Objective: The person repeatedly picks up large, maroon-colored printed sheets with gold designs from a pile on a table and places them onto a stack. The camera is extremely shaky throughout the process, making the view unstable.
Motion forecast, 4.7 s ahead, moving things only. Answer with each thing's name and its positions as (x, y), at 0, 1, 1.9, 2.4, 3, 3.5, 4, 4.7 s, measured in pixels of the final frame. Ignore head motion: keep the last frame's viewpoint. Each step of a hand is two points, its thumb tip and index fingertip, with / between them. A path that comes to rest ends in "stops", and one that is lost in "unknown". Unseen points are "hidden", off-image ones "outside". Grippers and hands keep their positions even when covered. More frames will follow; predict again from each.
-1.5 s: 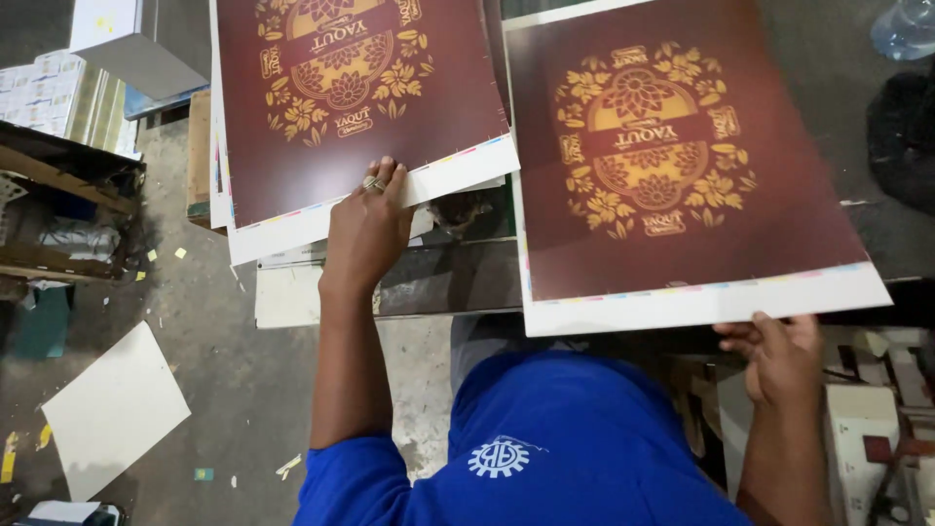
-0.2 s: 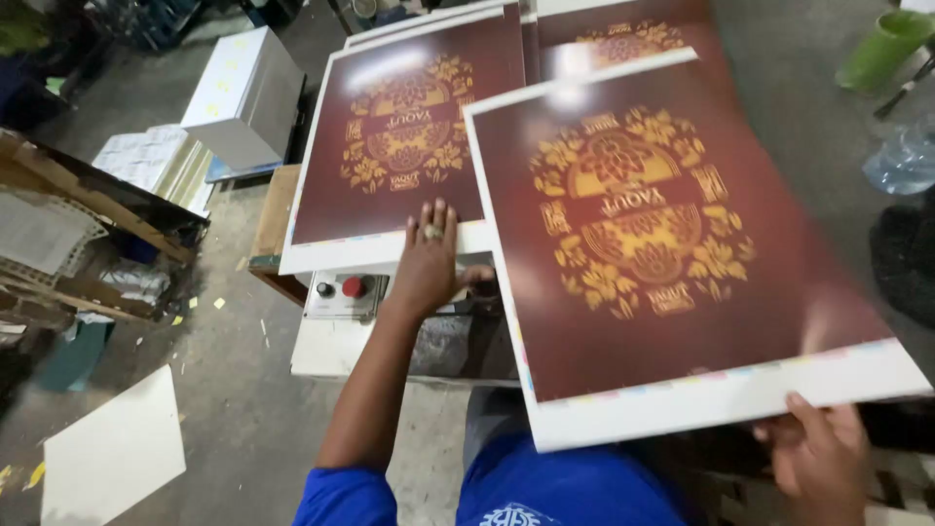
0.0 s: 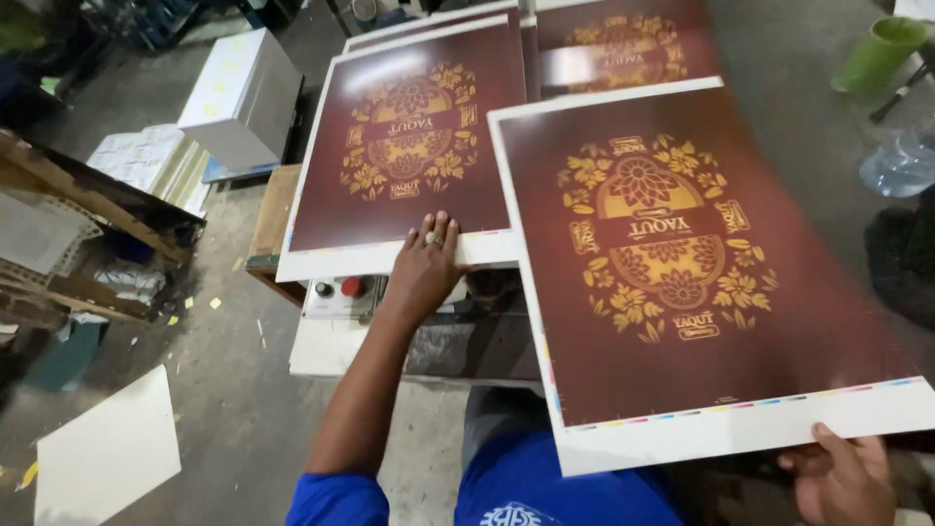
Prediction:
maroon sheet with gold design: (660, 234) (640, 168) hidden hidden hidden hidden hidden hidden
maroon sheet with gold design: (409, 131) (391, 153) (639, 211) (667, 231) (626, 169) (626, 169) (626, 169) hidden
maroon sheet with gold design: hidden (472, 195) (472, 195) (401, 160) (378, 150) (521, 208) (679, 238) (648, 203)
maroon sheet with gold design: hidden hidden hidden hidden (472, 216) (472, 216) (384, 146) (391, 155)
left hand: (472, 264)/(447, 219) (403, 244)/(404, 224) (467, 292)/(448, 238) (456, 280)/(441, 246) (407, 235)/(404, 210) (573, 356)/(562, 309) (429, 250)/(429, 229) (439, 273)/(432, 243)
right hand: (817, 424)/(819, 409) (727, 285)/(724, 278) (815, 399)/(824, 379) (809, 413)/(823, 396) (725, 353)/(731, 330) (665, 348)/(660, 328) (834, 422)/(844, 403) (770, 328)/(778, 311)

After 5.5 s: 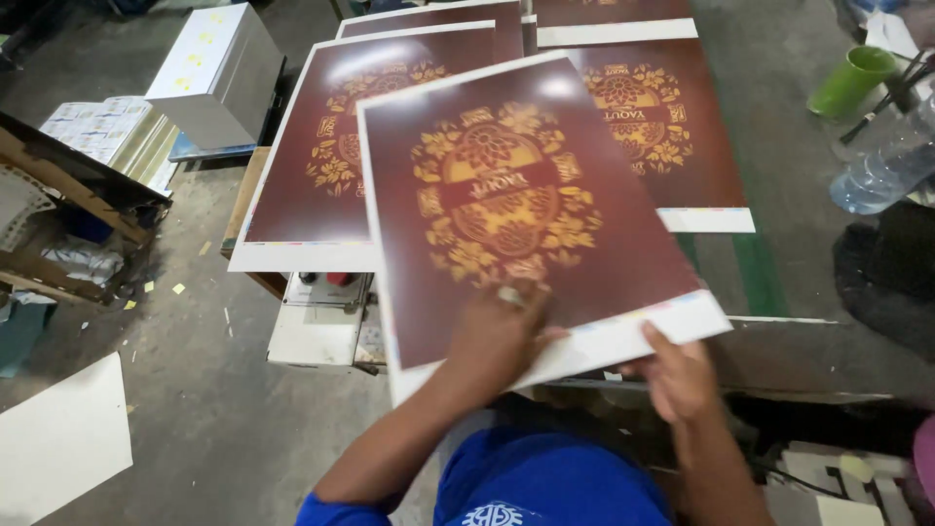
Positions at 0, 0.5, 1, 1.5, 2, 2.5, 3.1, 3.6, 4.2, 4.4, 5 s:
maroon sheet with gold design: (508, 197) (661, 252) (664, 271) (645, 202) (654, 89) (654, 89) (654, 89) hidden hidden hidden hidden
maroon sheet with gold design: (336, 131) (381, 147) (382, 140) (393, 147) (402, 134) (539, 200) (659, 238) (676, 203) (632, 85) stops
maroon sheet with gold design: hidden hidden hidden hidden hidden (369, 115) (369, 115) (432, 126) (425, 109) (448, 96) (652, 209)
left hand: (561, 338)/(540, 287) (430, 256)/(435, 224) (427, 286)/(431, 240) (434, 281)/(431, 243) (456, 257)/(460, 228) (529, 311)/(517, 270) (449, 238)/(415, 186) (439, 226)/(423, 196) (403, 216)/(409, 209) (450, 216)/(456, 187) (463, 242)/(431, 184)
right hand: (646, 325)/(640, 306) (816, 429)/(823, 417) (800, 431)/(811, 420) (746, 321)/(755, 311) (674, 274)/(676, 255) (681, 331)/(684, 311) (791, 439)/(801, 424) (794, 381)/(812, 364) (702, 255)/(710, 246) (627, 279)/(625, 261) (758, 378)/(764, 374)

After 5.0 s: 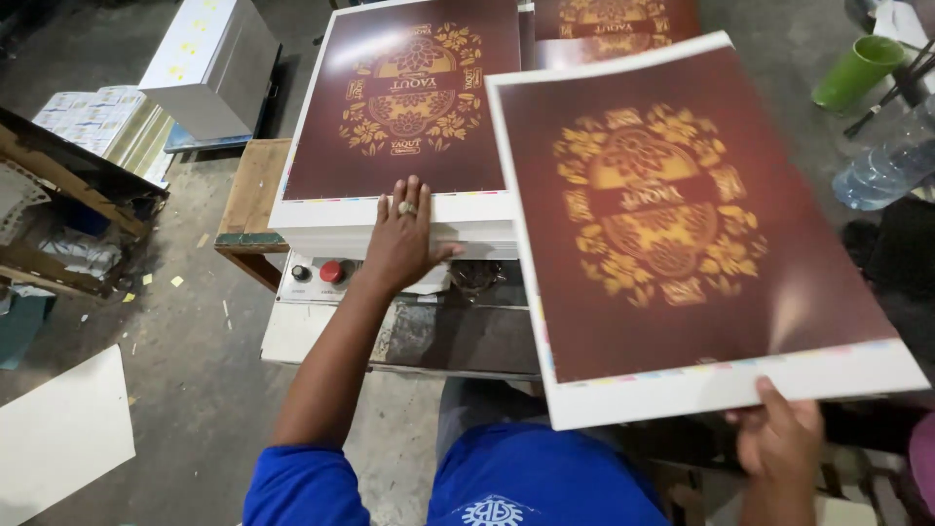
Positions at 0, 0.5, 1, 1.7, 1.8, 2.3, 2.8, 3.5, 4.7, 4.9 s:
maroon sheet with gold design: (657, 207) (663, 225) (637, 128) hidden hidden hidden hidden hidden hidden hidden
maroon sheet with gold design: (412, 94) (424, 121) (424, 110) (621, 186) (661, 204) (655, 224) (645, 154) (645, 154) hidden hidden
maroon sheet with gold design: hidden hidden hidden (418, 110) (418, 110) (444, 123) (428, 109) (612, 197) (660, 151) (660, 151)
maroon sheet with gold design: hidden hidden hidden hidden hidden hidden (497, 157) (497, 157) (425, 111) (463, 114)
left hand: (461, 242)/(426, 182) (433, 209)/(424, 208) (427, 217)/(422, 210) (493, 241)/(469, 196) (477, 241)/(437, 191) (469, 246)/(439, 198) (414, 198)/(410, 200) (508, 270)/(491, 246) (402, 203)/(405, 201) (497, 246)/(496, 230)
right hand: (762, 380)/(769, 376) (739, 367)/(744, 356) (686, 228)/(673, 227) (741, 358)/(749, 339) (775, 389)/(783, 374) (738, 373)/(747, 357) (699, 322)/(704, 303) (735, 366)/(740, 338) (703, 331)/(715, 312) (638, 341)/(636, 314)

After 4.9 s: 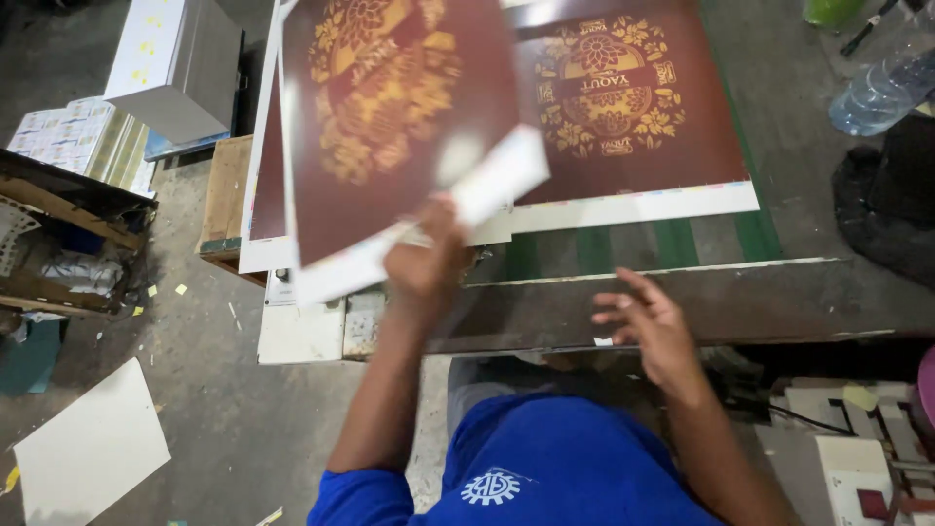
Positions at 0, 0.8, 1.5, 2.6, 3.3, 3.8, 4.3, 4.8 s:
maroon sheet with gold design: (392, 91) (632, 171) (629, 163) (683, 74) hidden hidden hidden hidden
maroon sheet with gold design: (267, 183) (267, 183) (382, 124) (519, 148) (652, 193) (620, 114) (636, 56) (636, 56)
maroon sheet with gold design: hidden hidden hidden (320, 138) (384, 130) (381, 124) (489, 146) (651, 185)
left hand: (456, 224)/(451, 208) (465, 261)/(425, 202) (454, 250)/(428, 226) (549, 298)/(530, 274) (428, 230)/(422, 218) (443, 253)/(439, 227) (563, 299)/(536, 248) (429, 209)/(410, 168)
right hand: (625, 298)/(622, 271) (777, 342)/(782, 325) (735, 294)/(736, 282) (666, 288)/(667, 265) (791, 350)/(802, 326) (724, 260)/(735, 235) (641, 281)/(635, 265) (815, 345)/(818, 331)

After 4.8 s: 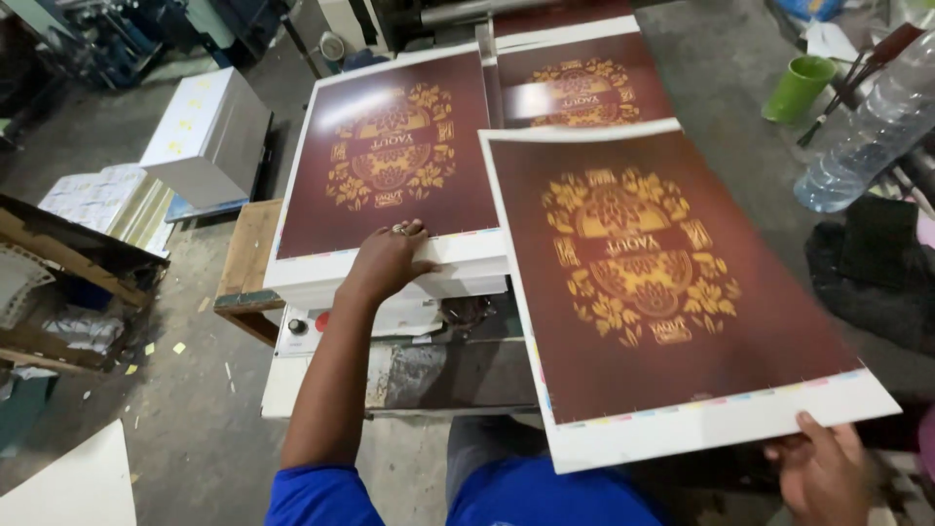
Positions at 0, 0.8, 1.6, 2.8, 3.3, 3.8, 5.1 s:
maroon sheet with gold design: (643, 254) (622, 223) (662, 165) hidden hidden hidden hidden
maroon sheet with gold design: (387, 149) (442, 193) (536, 225) (622, 220) (657, 187) hidden hidden
maroon sheet with gold design: hidden (307, 200) (307, 200) (433, 192) (501, 220) (611, 233) (631, 196)
maroon sheet with gold design: hidden hidden hidden (360, 187) (360, 187) (360, 187) (469, 209)
left hand: (438, 266)/(423, 228) (441, 301)/(442, 286) (563, 355)/(546, 317) (484, 296)/(477, 283) (605, 399)/(608, 362) (465, 261)/(446, 210) (530, 344)/(518, 329)
right hand: (806, 414)/(808, 400) (733, 344)/(741, 327) (686, 367)/(683, 352) (730, 344)/(729, 333) (625, 384)/(604, 367) (776, 404)/(777, 396) (709, 346)/(716, 327)

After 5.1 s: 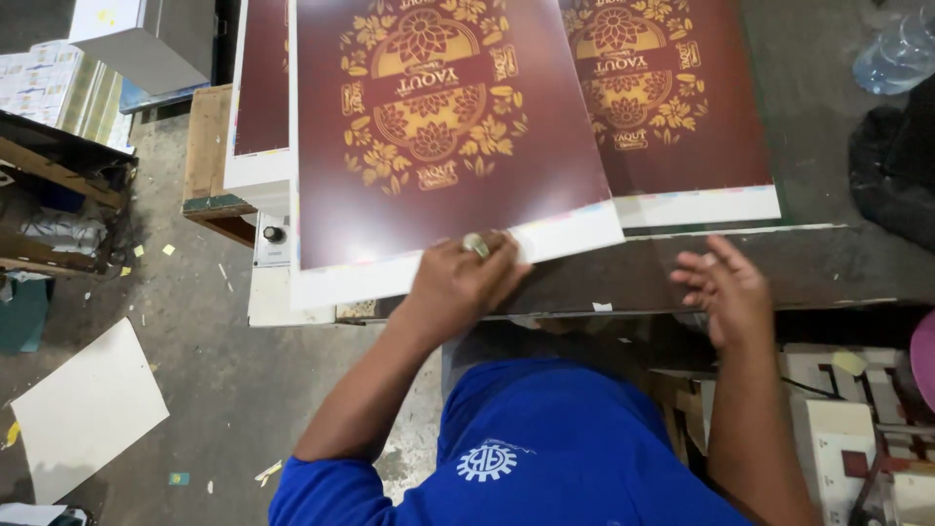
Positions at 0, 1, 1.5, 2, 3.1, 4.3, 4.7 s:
maroon sheet with gold design: (432, 99) (663, 170) (640, 162) (661, 88) (661, 88) hidden hidden
maroon sheet with gold design: (263, 76) (263, 76) (377, 66) (441, 97) (682, 171) (667, 41) (667, 41)
maroon sheet with gold design: hidden hidden hidden (273, 73) (273, 73) (405, 88) (498, 122)
left hand: (523, 262)/(509, 246) (436, 171)/(413, 123) (418, 132)/(417, 125) (519, 258)/(507, 239) (452, 170)/(428, 112) (502, 233)/(498, 212) (588, 321)/(583, 270)
right hand: (713, 255)/(723, 234) (791, 339)/(798, 322) (745, 319)/(749, 305) (717, 261)/(717, 241) (795, 341)/(797, 332) (696, 215)/(702, 199) (640, 284)/(637, 257)

